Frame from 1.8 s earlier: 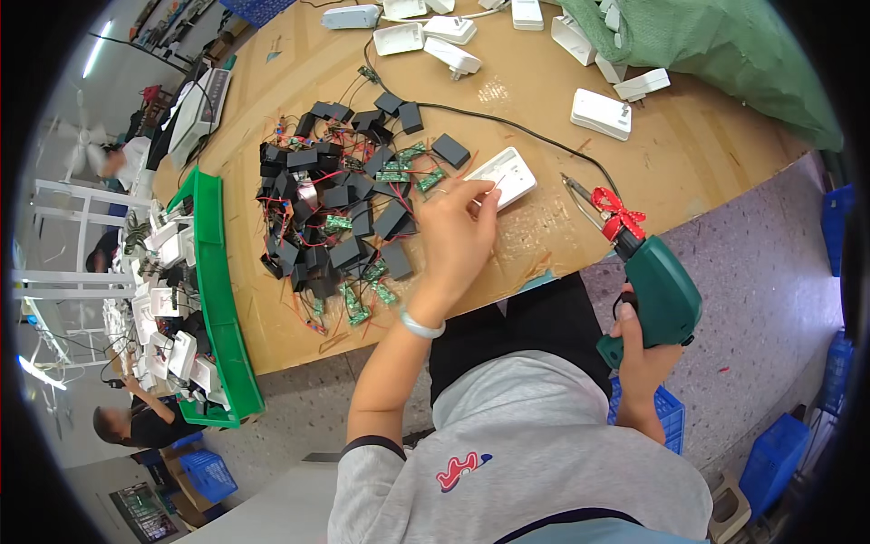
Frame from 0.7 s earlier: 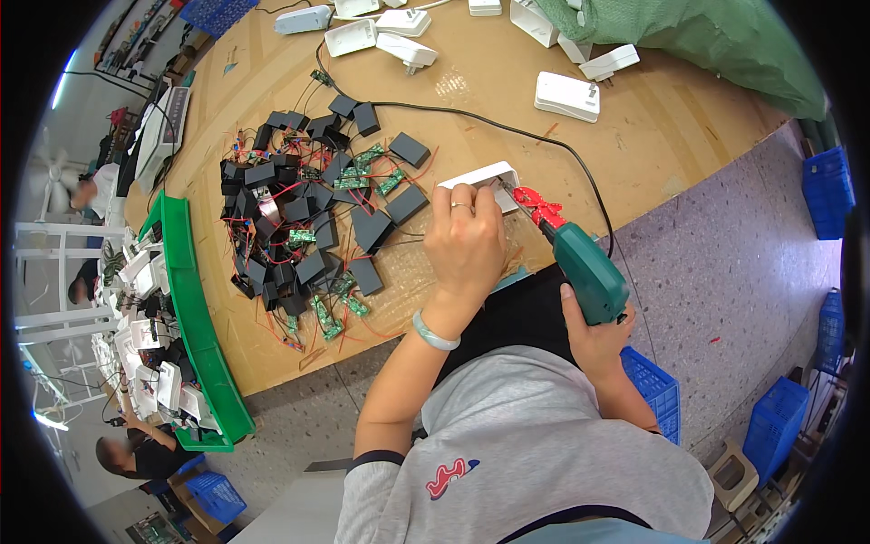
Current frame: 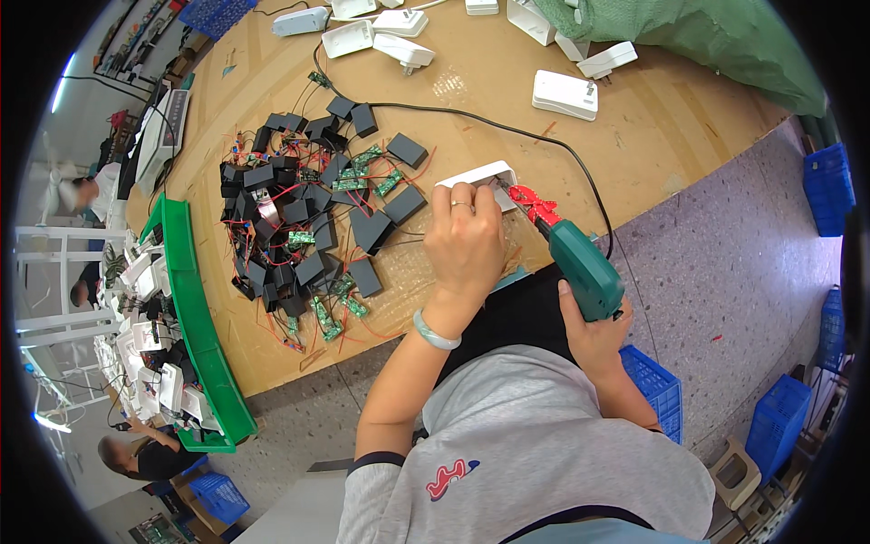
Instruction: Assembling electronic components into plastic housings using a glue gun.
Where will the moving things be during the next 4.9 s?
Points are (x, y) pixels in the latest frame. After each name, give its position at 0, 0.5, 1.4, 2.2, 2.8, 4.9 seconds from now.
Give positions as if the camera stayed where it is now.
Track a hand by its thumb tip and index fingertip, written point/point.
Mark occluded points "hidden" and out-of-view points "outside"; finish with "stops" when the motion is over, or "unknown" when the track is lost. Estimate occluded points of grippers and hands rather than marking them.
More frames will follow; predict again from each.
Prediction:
green soldering gun with red ribbon: (582, 264) (590, 271) (634, 278) (630, 287) (625, 290) (584, 268)
wired circuit board with black capacitor: (371, 231) (371, 232) (379, 234) (414, 210) (410, 221) (408, 249)
left hand: (487, 200)/(483, 205) (485, 199)/(483, 199) (415, 271)/(403, 265) (430, 195)/(419, 190) (424, 208)/(416, 206) (492, 202)/(486, 199)
right hand: (564, 285)/(574, 270) (567, 292)/(578, 276) (603, 301)/(607, 282) (597, 310)/(603, 289) (594, 312)/(601, 292) (565, 289)/(576, 278)

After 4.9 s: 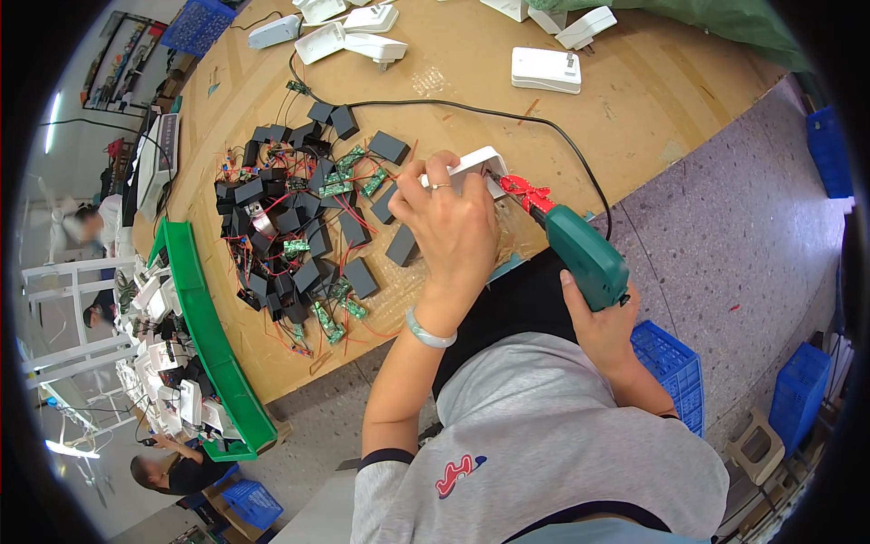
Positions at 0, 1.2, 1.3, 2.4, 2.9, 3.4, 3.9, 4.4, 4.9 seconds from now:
green soldering gun with red ribbon: (583, 250) (598, 258) (597, 257) (594, 252) (590, 249) (614, 257) (652, 254) (633, 265) (598, 252)
right hand: (565, 273)/(576, 261) (570, 284)/(583, 267) (571, 284)/(583, 265) (571, 281)/(581, 262) (568, 279)/(580, 256) (588, 284)/(593, 267) (616, 279)/(621, 260) (599, 292)/(604, 270) (573, 278)/(582, 264)

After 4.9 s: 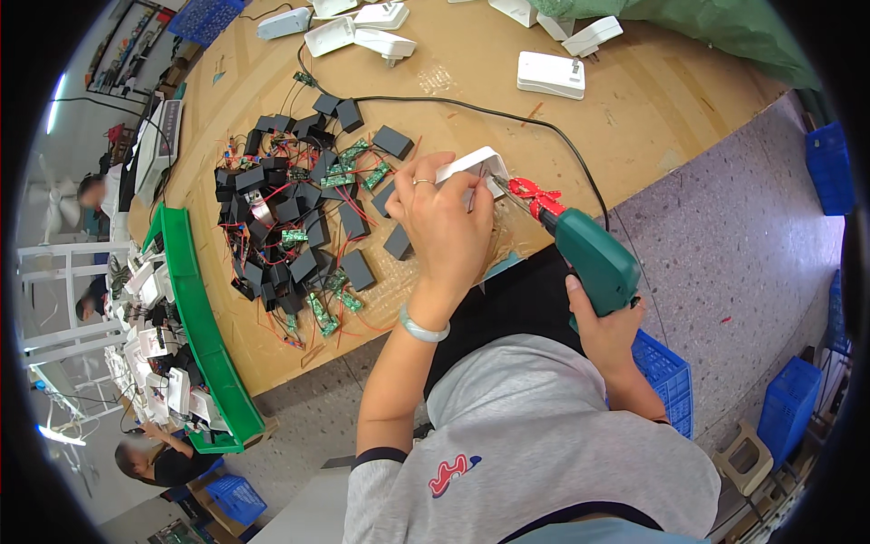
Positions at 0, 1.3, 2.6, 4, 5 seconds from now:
green soldering gun with red ribbon: (594, 254) (592, 246) (590, 244) (640, 253) (660, 235)
white plastic housing: (473, 171) (473, 171) (474, 169) (448, 170) (144, 283)
wired circuit board with black capacitor: (397, 242) (399, 241) (398, 242) (458, 224) hidden
left hand: (481, 187)/(475, 185) (483, 189)/(476, 184) (481, 188)/(476, 186) (447, 178)/(439, 179) (167, 306)/(163, 299)
right hand: (569, 279)/(578, 266) (569, 276)/(580, 254) (567, 273)/(579, 251) (604, 279)/(610, 258) (630, 253)/(632, 238)

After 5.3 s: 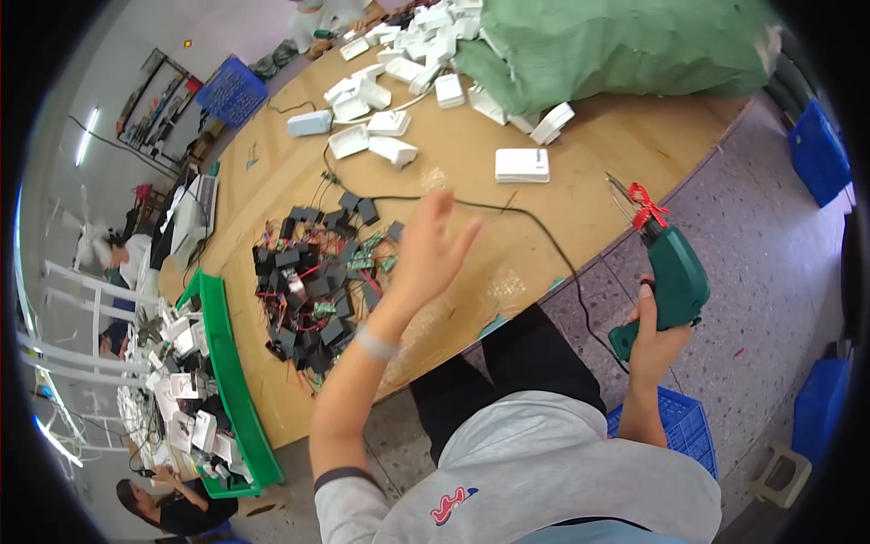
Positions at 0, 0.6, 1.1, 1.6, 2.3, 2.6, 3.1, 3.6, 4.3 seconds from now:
green soldering gun with red ribbon: (674, 271) (602, 236) (590, 268) (573, 263) (583, 274) (577, 281) (549, 279) (535, 273) (533, 272)
white plastic housing: (522, 165) (432, 270) (423, 269) (431, 268) (431, 268) (429, 265) (436, 259) stops
wired circuit board with black capacitor: hidden hidden hidden (312, 340) (416, 332) (380, 300) hidden hidden hidden
left hand: (474, 229)/(451, 193) (435, 282)/(422, 275) (406, 284)/(392, 263) (292, 305)/(283, 299) (400, 281)/(397, 274) (437, 279)/(433, 282) (437, 268)/(432, 267) stops
right hand: (646, 287)/(645, 277) (584, 267)/(579, 255) (567, 298)/(562, 283) (552, 296)/(549, 281) (563, 308)/(562, 289) (560, 315)/(561, 294) (535, 308)/(539, 296) (526, 298)/(528, 291) (525, 296)/(529, 285)

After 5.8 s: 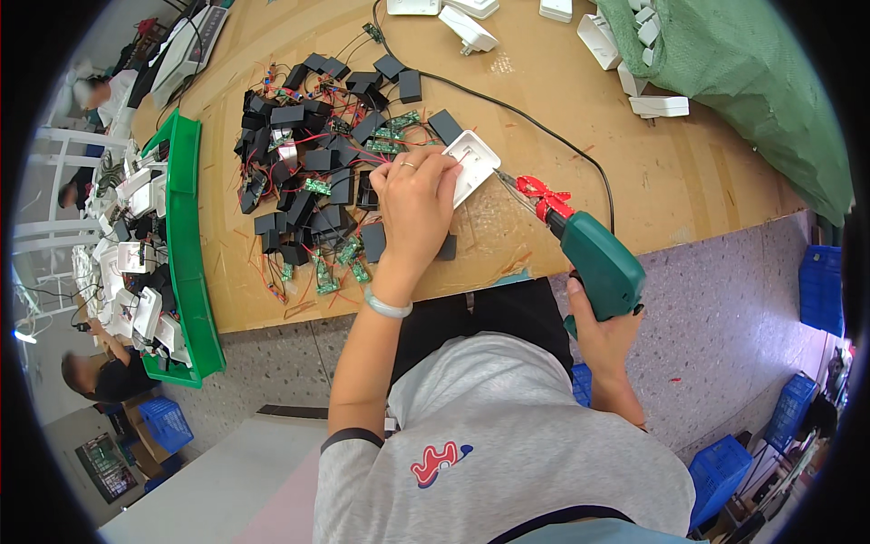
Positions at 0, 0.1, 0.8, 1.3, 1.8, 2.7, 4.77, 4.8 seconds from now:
green soldering gun with red ribbon: (600, 260) (604, 263) (629, 276) (632, 279) (630, 285) (581, 262) (578, 254) (578, 253)
white plastic housing: (468, 166) (471, 171) (470, 182) (470, 182) (477, 184) (479, 177) stops
wired circuit board with black capacitor: (446, 246) (447, 246) (436, 243) (444, 245) (404, 177) hidden (420, 246) (420, 246)
left hand: (455, 170)/(451, 167) (456, 172)/(453, 169) (403, 201)/(390, 182) (432, 227)/(436, 213) (461, 196)/(461, 182) (478, 196)/(475, 193) stops
right hand: (572, 281)/(581, 266) (575, 284)/(585, 267) (595, 297)/(606, 275) (596, 298)/(606, 277) (595, 306)/(608, 281) (556, 282)/(565, 270) (560, 272)/(565, 263) (560, 273)/(565, 263)

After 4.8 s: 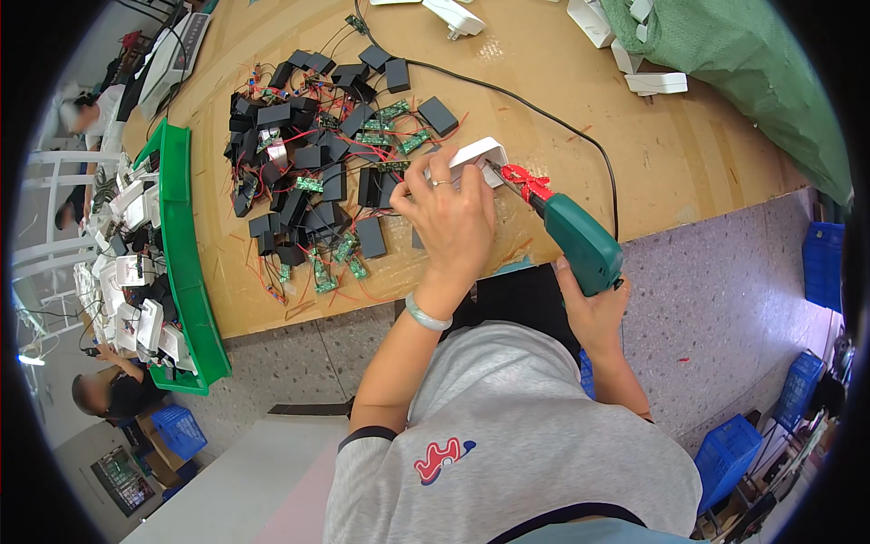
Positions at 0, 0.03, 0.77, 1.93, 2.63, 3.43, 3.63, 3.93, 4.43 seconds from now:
green soldering gun with red ribbon: (580, 238) (580, 238) (588, 242) (653, 240) (661, 232) (714, 233) (699, 239) (699, 253) (667, 257)
white plastic housing: (474, 163) (474, 163) (475, 162) (251, 176) hidden hidden hidden hidden hidden
white plastic housing: (453, 15) (453, 15) (453, 15) (453, 15) (453, 15) (505, 141) (488, 153) (484, 163) (484, 163)
wired circuit board with black capacitor: (417, 238) (417, 238) (417, 238) (306, 225) hidden hidden hidden hidden hidden
left hand: (478, 180)/(471, 176) (478, 180)/(471, 176) (479, 179)/(470, 175) (238, 183)/(251, 177) (182, 184)/(160, 183) (521, 169)/(518, 150) (497, 192)/(499, 164) (446, 158)/(427, 147) (373, 119)/(369, 125)
right hand: (563, 258)/(568, 248) (563, 258)/(567, 249) (566, 261)/(573, 252) (615, 260)/(616, 243) (631, 248)/(632, 237) (684, 240)/(684, 232) (671, 247)/(669, 240) (664, 260)/(664, 248) (632, 271)/(634, 255)

